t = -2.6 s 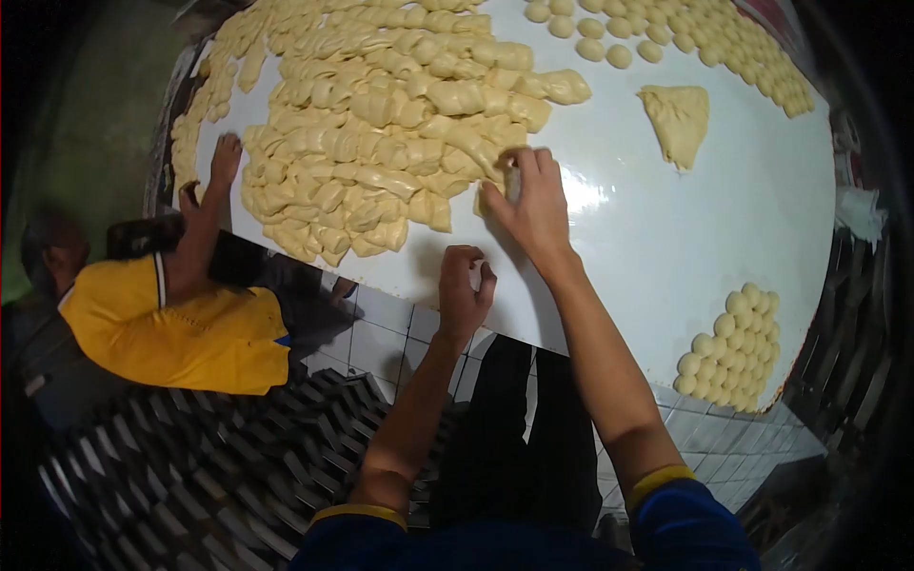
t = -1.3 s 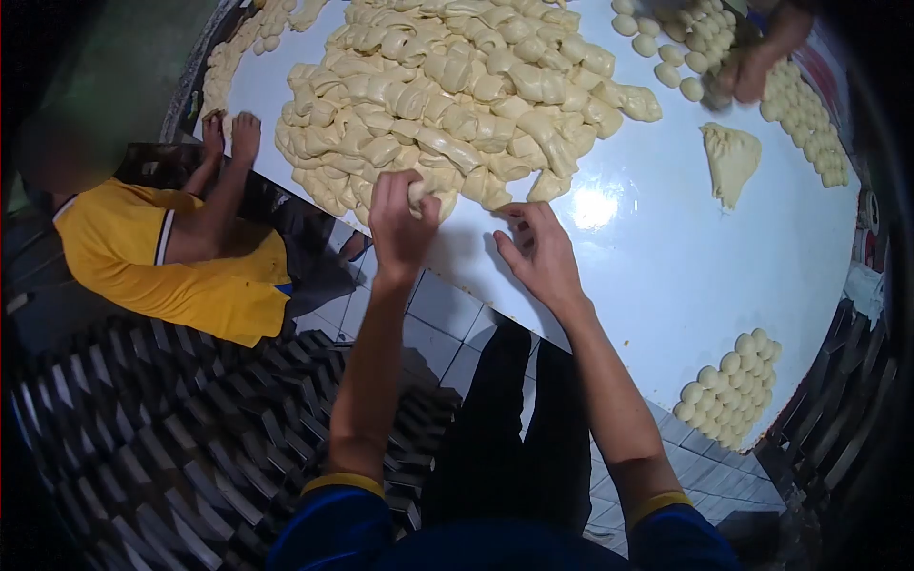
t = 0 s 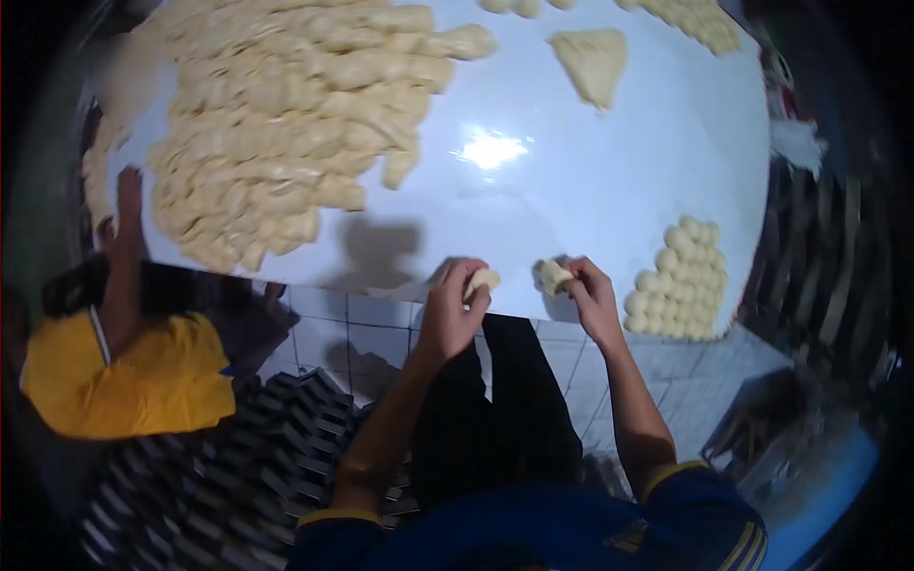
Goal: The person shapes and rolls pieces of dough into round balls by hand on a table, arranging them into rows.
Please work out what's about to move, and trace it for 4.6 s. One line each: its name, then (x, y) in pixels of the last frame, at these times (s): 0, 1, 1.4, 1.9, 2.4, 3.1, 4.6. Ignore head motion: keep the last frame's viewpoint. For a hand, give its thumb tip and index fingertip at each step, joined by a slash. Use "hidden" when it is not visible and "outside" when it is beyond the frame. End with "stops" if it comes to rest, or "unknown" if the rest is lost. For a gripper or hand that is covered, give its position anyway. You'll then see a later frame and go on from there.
small dough piece: (554, 276) (569, 250) (569, 259) (541, 255) (534, 284) (545, 252) (575, 267)
small dough piece: (481, 281) (484, 251) (470, 252) (498, 254) (498, 283) (480, 244) (449, 252)
left hand: (481, 284)/(483, 271) (480, 238)/(476, 232) (471, 243)/(464, 238) (503, 248)/(494, 242) (515, 288)/(501, 276) (494, 250)/(490, 245) (464, 253)/(458, 247)
right hand: (566, 283)/(562, 277) (551, 240)/(562, 246) (549, 251)/(560, 253) (521, 245)/(534, 252) (509, 279)/(520, 276) (524, 238)/(534, 246) (550, 256)/(561, 257)

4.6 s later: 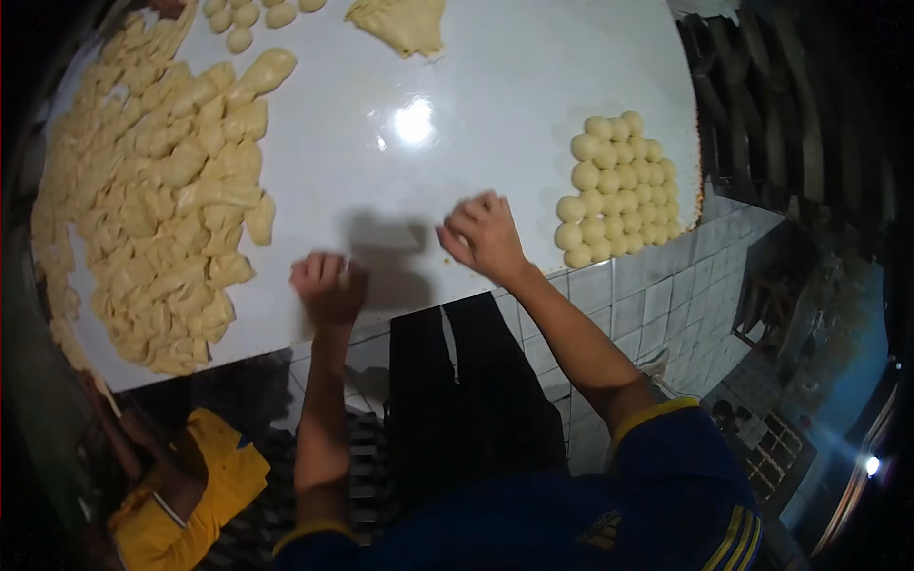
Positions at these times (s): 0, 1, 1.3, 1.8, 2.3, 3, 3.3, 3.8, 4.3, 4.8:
small dough piece: (471, 233) (441, 279) (429, 239) (439, 274) (470, 269) (446, 270) (451, 229) (448, 263) (476, 271) (493, 240)
small dough piece: (331, 281) (379, 300) (361, 264) (382, 293) (351, 305) (382, 288) (361, 255) (381, 279) (366, 304) (359, 279)
left hand: (359, 268)/(348, 266) (402, 284)/(396, 283) (384, 248)/(376, 248) (406, 274)/(398, 274) (379, 288)/(371, 284) (404, 273)/(399, 271) (372, 244)/(369, 247) (398, 263)/(396, 263) (386, 285)/(381, 282) (370, 284)/(363, 258)
right hand: (440, 233)/(451, 230) (411, 284)/(423, 282) (404, 244)/(414, 238) (414, 278)/(424, 277) (448, 269)/(457, 266) (417, 272)/(429, 271) (423, 222)/(435, 225) (421, 266)/(434, 264) (454, 272)/(461, 267) (476, 258)/(475, 239)

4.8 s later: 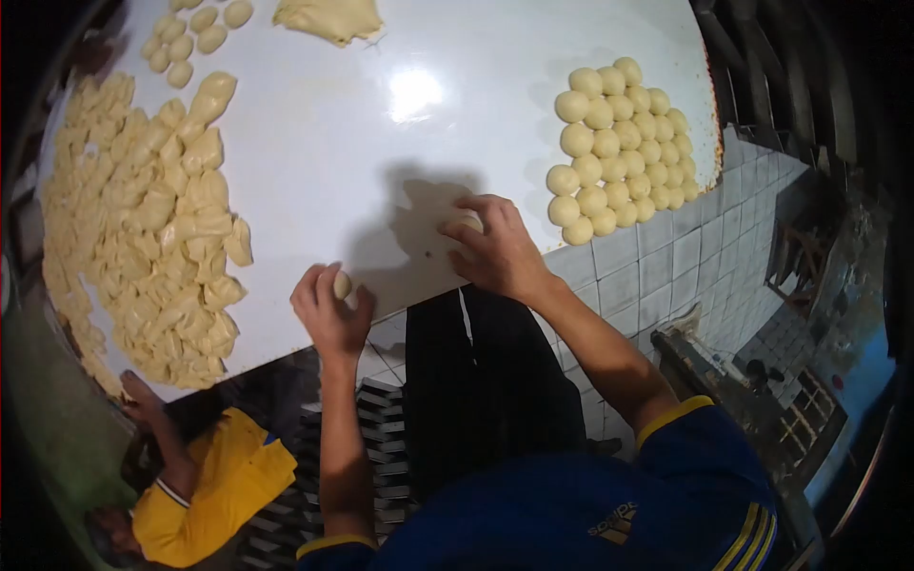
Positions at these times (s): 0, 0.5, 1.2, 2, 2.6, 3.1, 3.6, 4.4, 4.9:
small dough piece: (471, 228) (548, 154) (555, 155) stops
small dough piece: (340, 285) (389, 211) (480, 160) (558, 124) stops
small dough piece: hidden hidden hidden hidden (172, 312) (205, 357) (341, 278) (437, 234) (467, 214)
small dough piece: hidden hidden hidden hidden (167, 332) (217, 324) (315, 309) (344, 277) (321, 294)
left hand: (353, 288)/(339, 266) (411, 225)/(404, 185) (437, 245)/(428, 208) (229, 351)/(213, 349) (167, 332)/(158, 321) (197, 344)/(183, 331) (325, 311)/(303, 274) (341, 285)/(330, 262) (328, 284)/(318, 279)
right hand: (455, 251)/(448, 232) (550, 175)/(567, 142) (532, 137)/(544, 98) (199, 327)/(179, 307) (175, 321)/(170, 305) (205, 350)/(202, 341) (349, 278)/(336, 239) (439, 233)/(441, 212) (446, 220)/(449, 213)

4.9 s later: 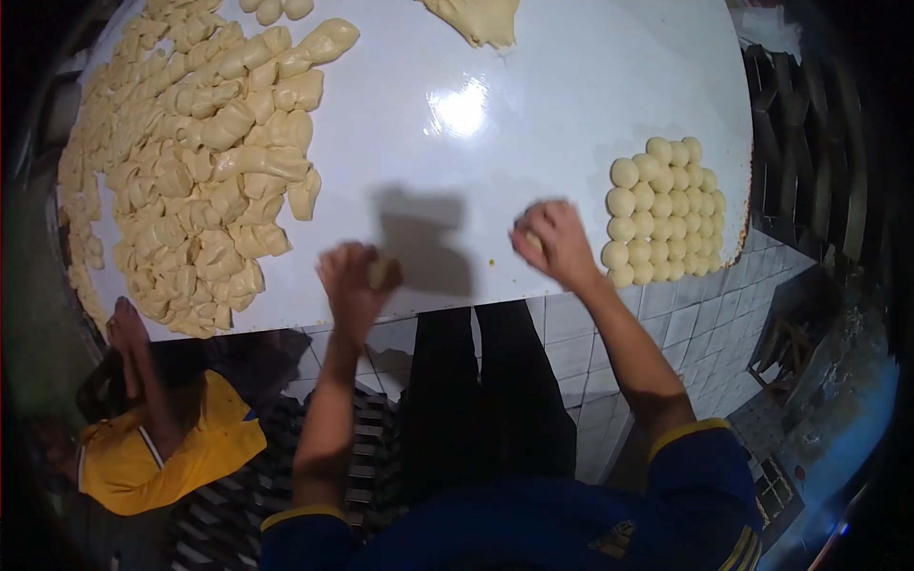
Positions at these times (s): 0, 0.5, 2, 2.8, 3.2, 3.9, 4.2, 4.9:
small dough piece: (537, 236) (519, 208) (518, 259) (502, 265) (510, 263) (482, 234) (507, 200) (538, 237)
small dough piece: (373, 273) (371, 226) (396, 281) (414, 280) (407, 280) (421, 243) (391, 225) (386, 262)
left hand: (383, 265)/(375, 256) (392, 207)/(381, 204) (425, 271)/(417, 272) (430, 253)/(423, 254) (428, 264)/(422, 262) (445, 229)/(439, 228) (414, 214)/(408, 211) (420, 253)/(412, 253)
right hand: (516, 236)/(522, 230) (491, 200)/(500, 190) (489, 260)/(499, 259) (478, 259)/(488, 256) (482, 266)/(496, 263) (452, 229)/(466, 232) (472, 190)/(485, 194) (505, 236)/(518, 237)

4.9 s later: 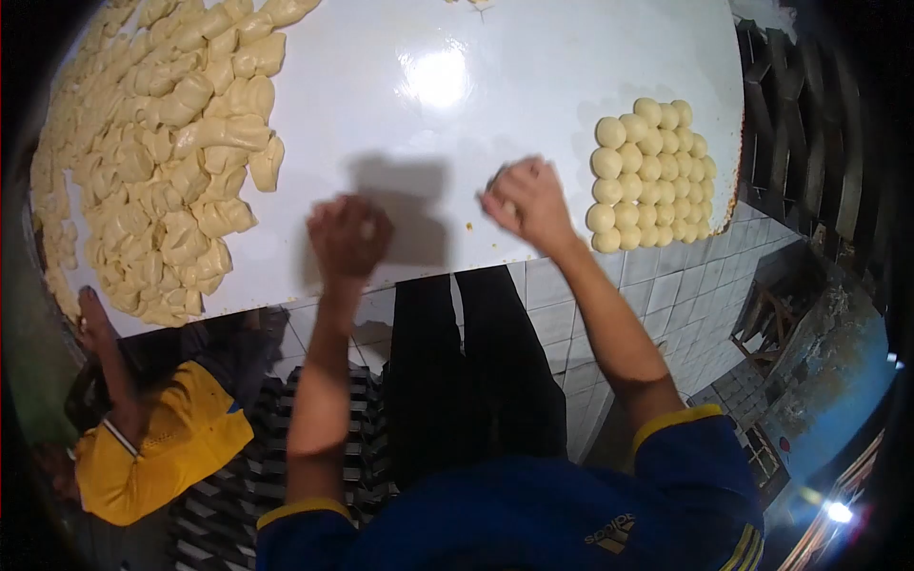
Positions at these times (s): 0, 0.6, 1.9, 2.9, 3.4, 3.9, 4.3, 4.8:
small dough piece: (518, 198) (459, 179) (478, 203) (530, 170) (501, 159) (491, 167) (521, 189) (607, 103)
small dough piece: (356, 230) (387, 187) (405, 215) (352, 209) (368, 180) (392, 174) (381, 210) (552, 96)
left hand: (392, 218)/(383, 219) (413, 172)/(406, 174) (434, 201)/(425, 197) (380, 190)/(374, 191) (398, 167)/(393, 168) (423, 157)/(413, 153) (391, 216)/(392, 179) (580, 112)/(585, 76)
right hand: (483, 198)/(496, 198) (430, 177)/(443, 177) (446, 195)/(459, 200) (501, 159)/(517, 168) (472, 156)/(487, 161) (466, 158)/(482, 163) (531, 209)/(525, 172) (631, 121)/(644, 94)

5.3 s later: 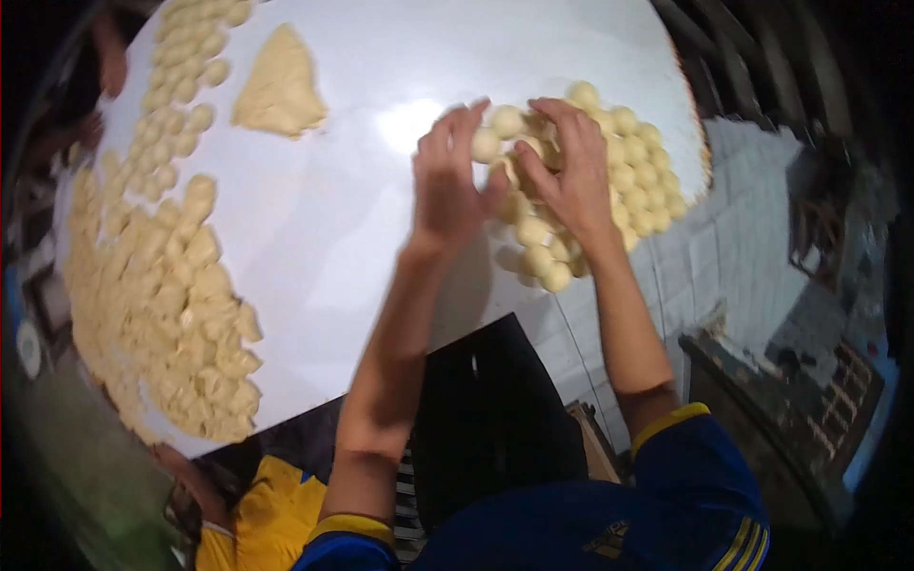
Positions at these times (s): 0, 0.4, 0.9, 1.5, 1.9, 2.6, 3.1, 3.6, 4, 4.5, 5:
small dough piece: (247, 321) (247, 321) (251, 336) (247, 353) (241, 348) (330, 337) (346, 326) (369, 351) (371, 344) (359, 362) (327, 347)
elongated dough piece: (216, 313) (216, 313) (216, 313) (214, 313) (218, 327) (390, 295) (387, 301) (404, 326) (401, 323) (431, 319) (436, 290)
left hand: (499, 162)/(484, 110) (327, 344)/(295, 327) (252, 342)/(235, 339) (238, 363)/(208, 343) (222, 361)/(201, 326) (343, 327)/(331, 317) (354, 307)/(343, 306) (383, 331)/(369, 333) (391, 327)/(377, 328) (374, 348)/(362, 346) (342, 332)/(331, 335)
right hand: (526, 148)/(538, 111) (371, 230)/(369, 189) (266, 352)/(259, 333) (224, 327)/(217, 308) (218, 345)/(220, 321) (378, 304)/(373, 282) (366, 306)/(365, 297) (382, 331)/(381, 326) (379, 327)/(381, 322) (408, 325)/(412, 325) (410, 292)/(417, 291)

